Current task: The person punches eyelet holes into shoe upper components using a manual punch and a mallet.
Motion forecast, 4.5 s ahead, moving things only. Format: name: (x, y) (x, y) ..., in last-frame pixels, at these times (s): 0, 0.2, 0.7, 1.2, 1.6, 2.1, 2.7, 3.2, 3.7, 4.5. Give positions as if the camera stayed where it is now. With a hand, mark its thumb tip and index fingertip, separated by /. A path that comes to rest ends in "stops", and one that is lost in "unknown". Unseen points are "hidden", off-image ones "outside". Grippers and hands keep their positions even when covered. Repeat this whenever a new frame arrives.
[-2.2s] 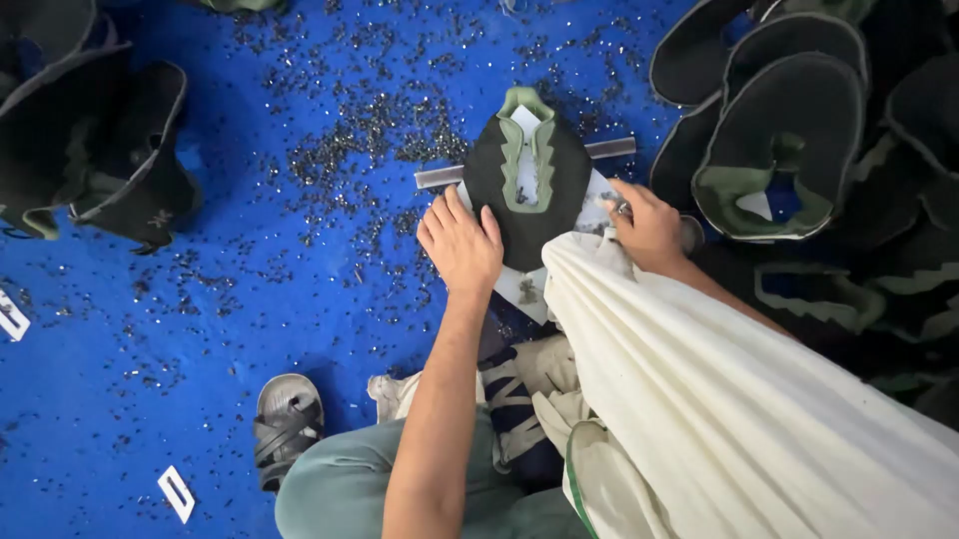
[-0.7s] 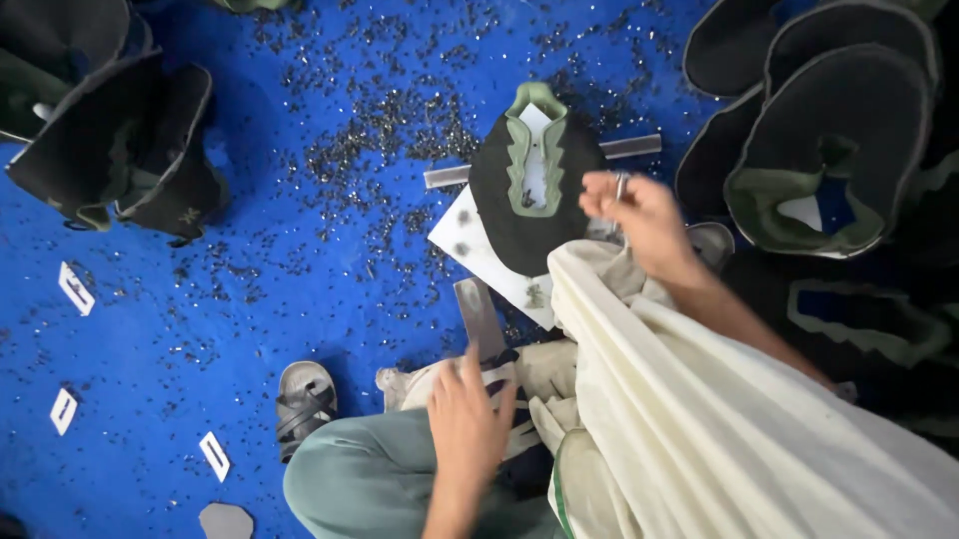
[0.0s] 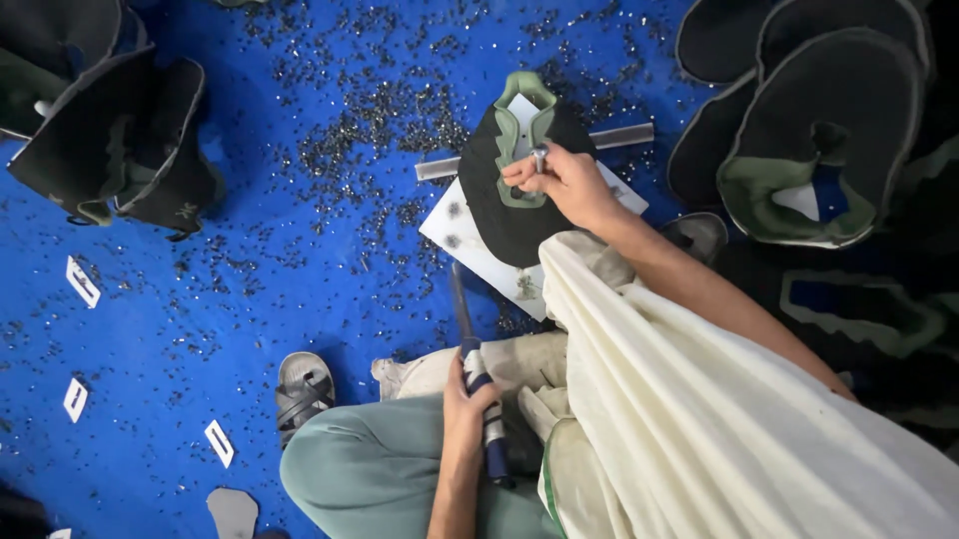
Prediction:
small metal hole punch: (539, 159) (532, 165) (536, 154) (540, 142) (546, 143) (538, 134) (527, 121) (528, 97) (495, 158) (497, 128)
flat metal bar mallet with cloth-wrapped handle: (474, 364) (461, 351) (515, 263) (343, 467) (498, 265) (510, 234) (498, 227) (435, 365) (407, 300) (338, 463)
left hand: (497, 388)/(474, 348) (498, 398)/(442, 341) (527, 318)/(487, 289) (474, 390)/(466, 394) (523, 317)/(495, 299) (519, 290)/(490, 275) (525, 279)/(494, 260) (504, 270)/(474, 268) (478, 342)/(438, 342) (479, 349)/(415, 346)
right hand: (527, 178)/(531, 177) (526, 178)/(525, 181) (523, 195)/(507, 178) (526, 154)/(524, 160) (535, 153)/(525, 156) (530, 155)/(506, 143) (527, 130)/(508, 113) (523, 101)/(515, 104) (485, 159)/(480, 165) (487, 129)/(482, 135)

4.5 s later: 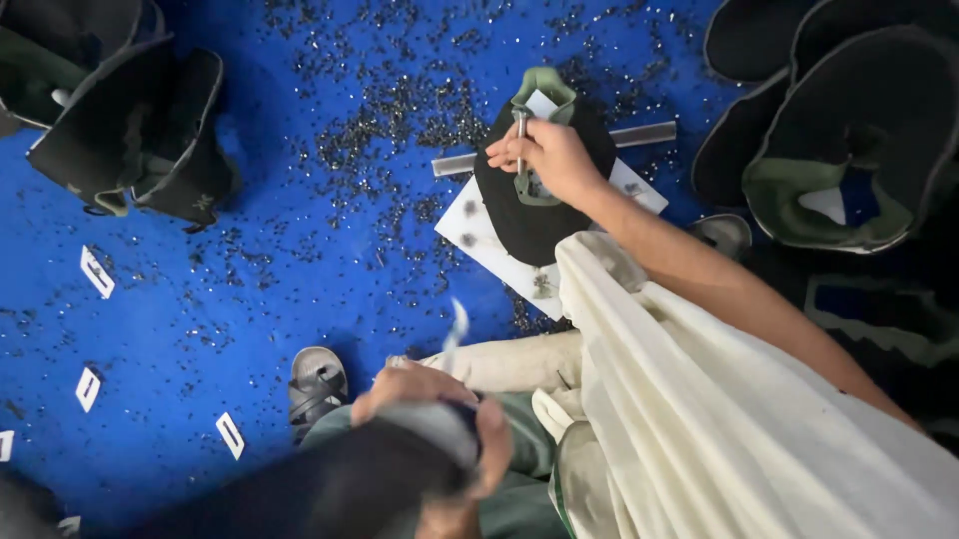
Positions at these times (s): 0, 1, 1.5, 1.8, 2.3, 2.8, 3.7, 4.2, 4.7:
small metal hole punch: (521, 142) (535, 114) (547, 86) (532, 107) (698, 28) outside hidden hidden (585, 183)
flat metal bar mallet with cloth-wrapped handle: (352, 479) (450, 276) (461, 251) (451, 379) (479, 365) (482, 382) (482, 382) (482, 382) (468, 370)
black shoe upper with green trim: (539, 174) (539, 174) (539, 174) (539, 174) (539, 174) (526, 65) hidden hidden hidden
black shoe upper with green trim: (752, 36) (752, 36) (752, 36) (752, 36) (752, 36) (811, 26) (537, 126) (534, 189) (539, 196)
left hand: (495, 370)/(432, 364) (510, 326)/(461, 314) (510, 302)/(476, 295) (506, 287)/(480, 275) (480, 397)/(437, 372) (466, 32)/(454, 23) (490, 130)/(476, 113) (508, 284)/(520, 234) (526, 353)/(531, 309)
right hand: (511, 143)/(506, 149) (530, 100)/(520, 112) (543, 72)/(532, 85) (524, 114)/(519, 110) (680, 36)/(670, 25) outside (564, 137)/(569, 104) (590, 255)/(573, 205) (579, 194)/(565, 180)

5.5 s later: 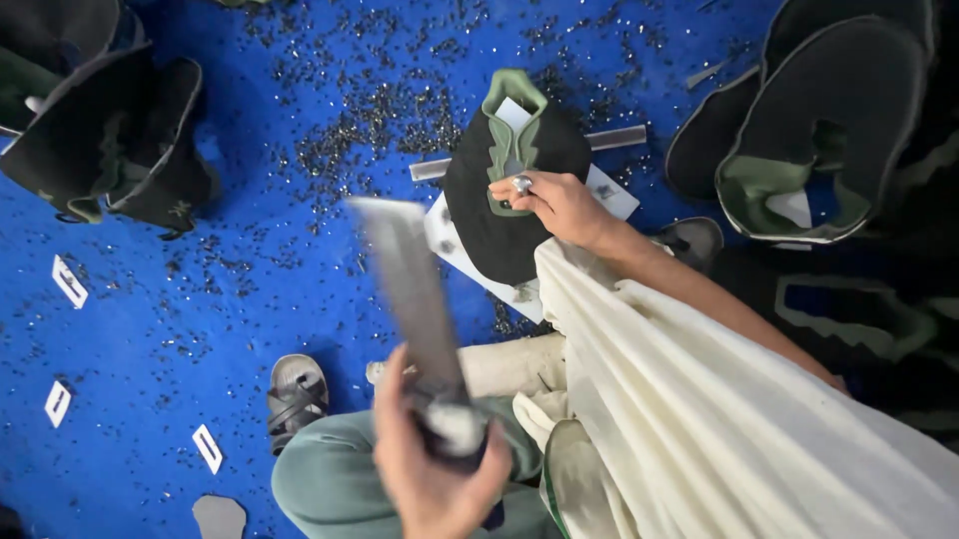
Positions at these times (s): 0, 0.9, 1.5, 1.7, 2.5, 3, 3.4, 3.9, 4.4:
small metal hole punch: (521, 187) (526, 182) (525, 165) (541, 115) (532, 108) (547, 114) (493, 170) (494, 166) (498, 137)
flat metal bar mallet with cloth-wrapped handle: (427, 344) (439, 440) (456, 379) (479, 262) (366, 446) (444, 286) (398, 480) (350, 466) (374, 313)
left hand: (502, 423)/(419, 347) (507, 351)/(473, 350) (510, 334)/(488, 323) (512, 317)/(485, 307) (494, 340)/(443, 344) (490, 333)/(460, 328) (474, 410)/(410, 423) (471, 383)/(416, 371) (472, 358)/(431, 356)
right hand: (521, 196)/(501, 185) (522, 187)/(506, 177) (523, 172)/(509, 166) (524, 135)/(519, 142) (522, 103)/(519, 109) (535, 101)/(537, 107) (485, 192)/(487, 195) (480, 161)/(477, 167) (490, 130)/(481, 141)

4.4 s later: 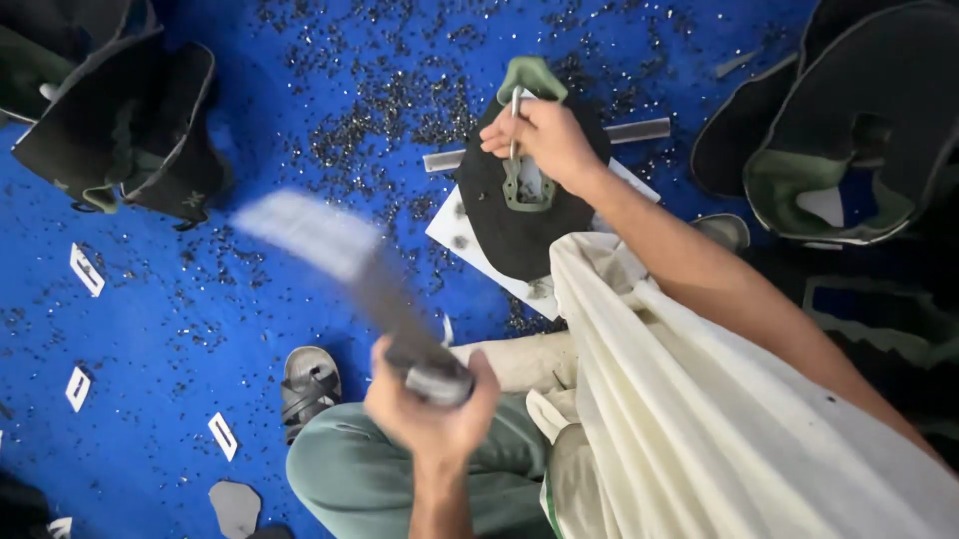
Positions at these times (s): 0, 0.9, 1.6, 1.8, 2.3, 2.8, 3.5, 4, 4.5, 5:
small metal hole punch: (514, 123) hidden (555, 83) (647, 67) outside (605, 139) (596, 151) (592, 156) (542, 173) (536, 195)
flat metal bar mallet with cloth-wrapped handle: (382, 307) (494, 228) (484, 264) (471, 354) (486, 375) (486, 375) (486, 375) (481, 375) (476, 374) (411, 479)
black shoe upper with green trim: (529, 177) (529, 177) (529, 177) (529, 177) (557, 112) hidden hidden hidden hidden hidden
black shoe upper with green trim: (857, 129) (857, 129) (857, 129) (857, 129) (880, 132) (531, 180) (523, 173) stops
left hand: (481, 353)/(439, 350) (510, 294)/(478, 275) (510, 319)/(473, 290) (479, 405)/(428, 378) (501, 89)/(486, 86) (499, 190)/(482, 167) (497, 254)/(517, 216) (526, 323)/(514, 270) (498, 415)/(458, 370) (507, 406)/(453, 373)
right hand: (506, 115)/(496, 126) (515, 139)/(499, 123) (533, 91)/(529, 103) (673, 45)/(643, 57) (914, 169)/outside (581, 167)/(583, 133) (588, 219)/(554, 182) (576, 180)/(560, 162) (534, 179)/(526, 177) (528, 197)/(511, 184)

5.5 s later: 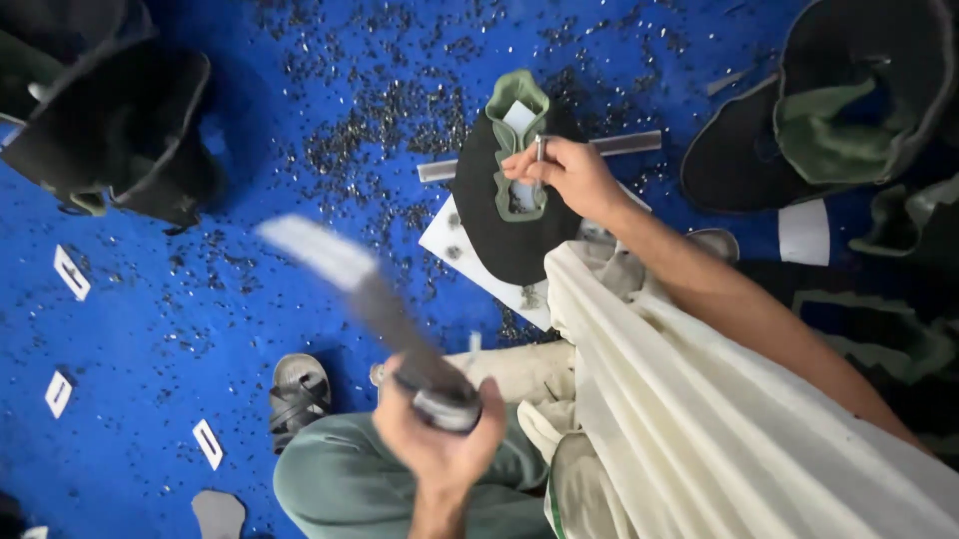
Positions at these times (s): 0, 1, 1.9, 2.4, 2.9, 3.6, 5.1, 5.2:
small metal hole punch: (539, 157) (543, 150) (540, 100) (534, 117) (499, 185) hidden (516, 105) (512, 101)
flat metal bar mallet with cloth-wrapped handle: (390, 322) (509, 258) (378, 468) (421, 286) (412, 449) (485, 263) (359, 409) (405, 467)
left hand: (491, 380)/(448, 376) (529, 318)/(496, 296) (495, 377)/(464, 374) (481, 330)/(450, 328) (504, 341)/(466, 324) (507, 328)/(479, 315) (491, 384)/(450, 386) (480, 383)/(443, 393)
right hand: (528, 161)/(522, 163) (536, 153)/(522, 149) (529, 105)/(524, 105) (527, 112)/(516, 120) (497, 196)/(489, 191) (501, 185)/(489, 178) (503, 101)/(502, 108) (497, 109)/(494, 110)

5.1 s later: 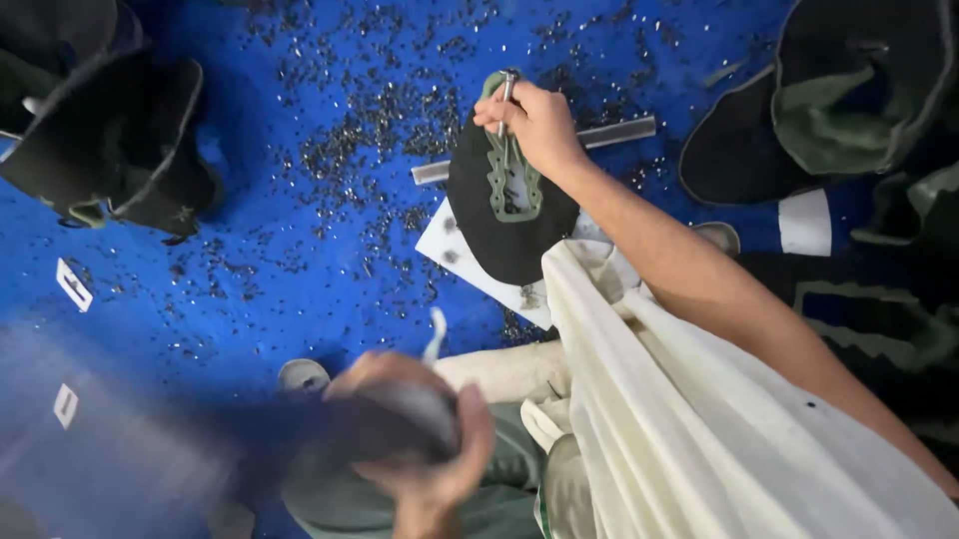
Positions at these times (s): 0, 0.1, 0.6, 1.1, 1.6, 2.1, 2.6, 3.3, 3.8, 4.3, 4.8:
small metal hole punch: (505, 105) (500, 102) (609, 75) (596, 85) outside (615, 141) (536, 12) (611, 100) (649, 143) (686, 116) (567, 146)
flat metal bar mallet with cloth-wrapped handle: (315, 434) (362, 495) (455, 373) (483, 371) (483, 371) (483, 371) (483, 371) (483, 371) (483, 371) (483, 371) (496, 341)
black shoe upper with green trim: (512, 184) (512, 184) (512, 184) (509, 175) (533, 301) hidden hidden hidden hidden hidden hidden
black shoe upper with green trim: (857, 82) (857, 82) (857, 82) (857, 82) (868, 73) (500, 175) (477, 37) (526, 173) (547, 167) stops
left hand: (478, 389)/(436, 393) (467, 390)/(429, 401) (455, 402)/(416, 381) (482, 187)/(448, 162) (502, 313)/(485, 266) (468, 206)/(411, 151) (428, 93)/(443, 48) (509, 256)/(506, 226) (509, 208)/(466, 152) (504, 222)/(461, 170) (538, 368)/(469, 320)
right hand: (491, 101)/(491, 108) (485, 110)/(483, 110) (619, 65)/(599, 67) (570, 98)/(560, 85) (910, 81)/(958, 59) (564, 156)/(568, 120) (514, 51)/(496, 9) (600, 198)/(574, 176) (664, 151)/(642, 119) (662, 129)/(656, 112) (555, 161)/(554, 160)

